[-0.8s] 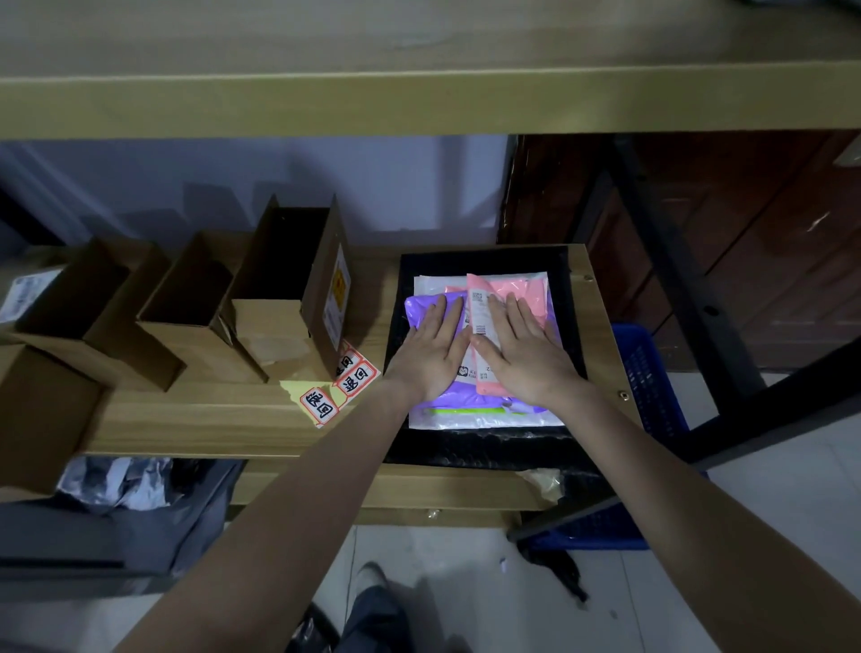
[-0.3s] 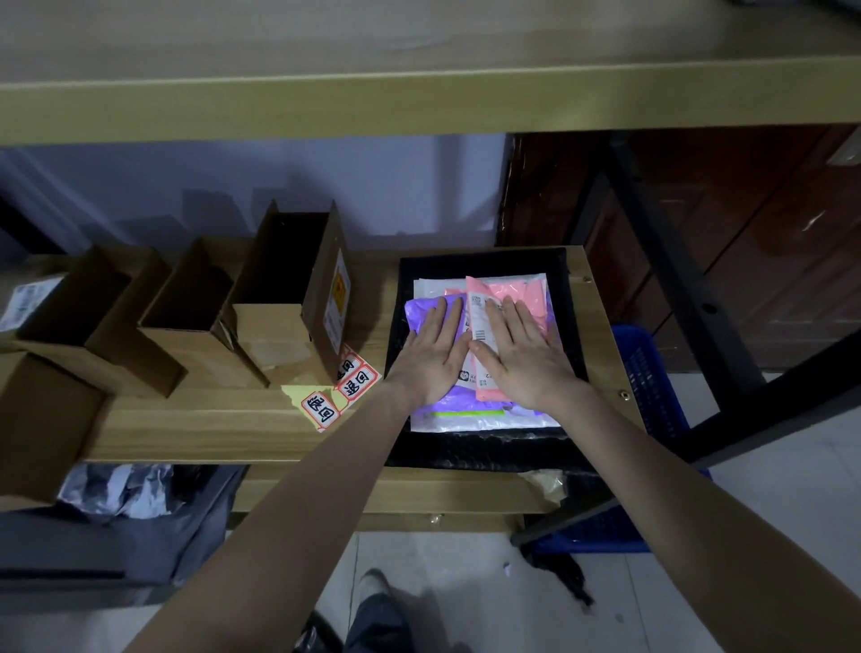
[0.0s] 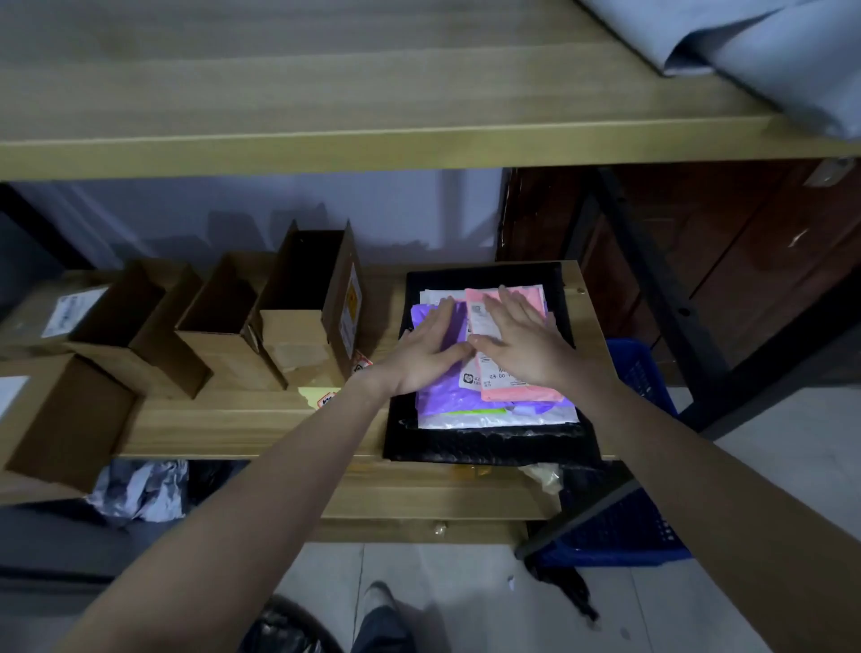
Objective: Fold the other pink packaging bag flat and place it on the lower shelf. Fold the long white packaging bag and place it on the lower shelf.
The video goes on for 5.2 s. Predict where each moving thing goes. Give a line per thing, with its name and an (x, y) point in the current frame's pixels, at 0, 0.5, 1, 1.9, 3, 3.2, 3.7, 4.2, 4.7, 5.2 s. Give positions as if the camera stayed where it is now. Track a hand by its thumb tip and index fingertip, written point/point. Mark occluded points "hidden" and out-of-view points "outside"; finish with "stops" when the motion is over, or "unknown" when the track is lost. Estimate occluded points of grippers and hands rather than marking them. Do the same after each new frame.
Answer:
long white packaging bag: (767, 47) (767, 47) (767, 47) (490, 82) (484, 89) (503, 134) (448, 404) (525, 356) (543, 363) (554, 352)
left hand: (472, 340)/(450, 296) (457, 345)/(463, 246) outside/(510, 3) outside (460, 126)/(419, 39) (442, 195)/(448, 110) (374, 429)/(385, 372) (470, 330)/(421, 295) (520, 351)/(511, 322) (484, 329)/(446, 301)
right hand: (471, 334)/(485, 291) (491, 318)/(489, 296) outside (688, 4)/outside (514, 55)/outside (493, 135)/(634, 26) (435, 426)/(428, 359) (515, 346)/(527, 324) (512, 374)/(553, 308) (541, 320)/(556, 304)

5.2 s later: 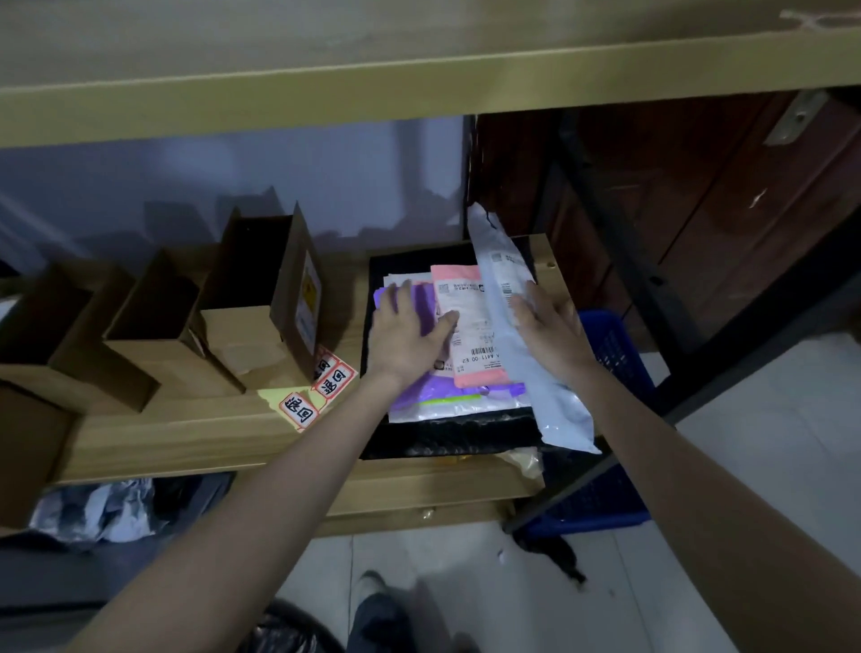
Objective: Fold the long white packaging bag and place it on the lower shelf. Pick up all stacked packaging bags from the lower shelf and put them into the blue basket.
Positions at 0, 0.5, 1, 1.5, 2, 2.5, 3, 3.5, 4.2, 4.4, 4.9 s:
long white packaging bag: (527, 330) (520, 334) (517, 335) (510, 334) (535, 407) outside hidden outside (741, 372) (683, 395) (606, 455)
stack of pink, purple, white and black bags: (457, 350) (457, 350) (449, 346) (451, 349) (465, 455) outside hidden outside (706, 380) (652, 401) (581, 457)
left hand: (452, 312)/(410, 284) (452, 317)/(370, 304) (447, 325)/(359, 317) (445, 328)/(375, 308) (450, 425)/(355, 403) outside unknown
right hand: (511, 298)/(526, 279) (478, 315)/(551, 305) (486, 317)/(550, 309) (471, 325)/(548, 304) (488, 409)/(562, 366) outside unknown

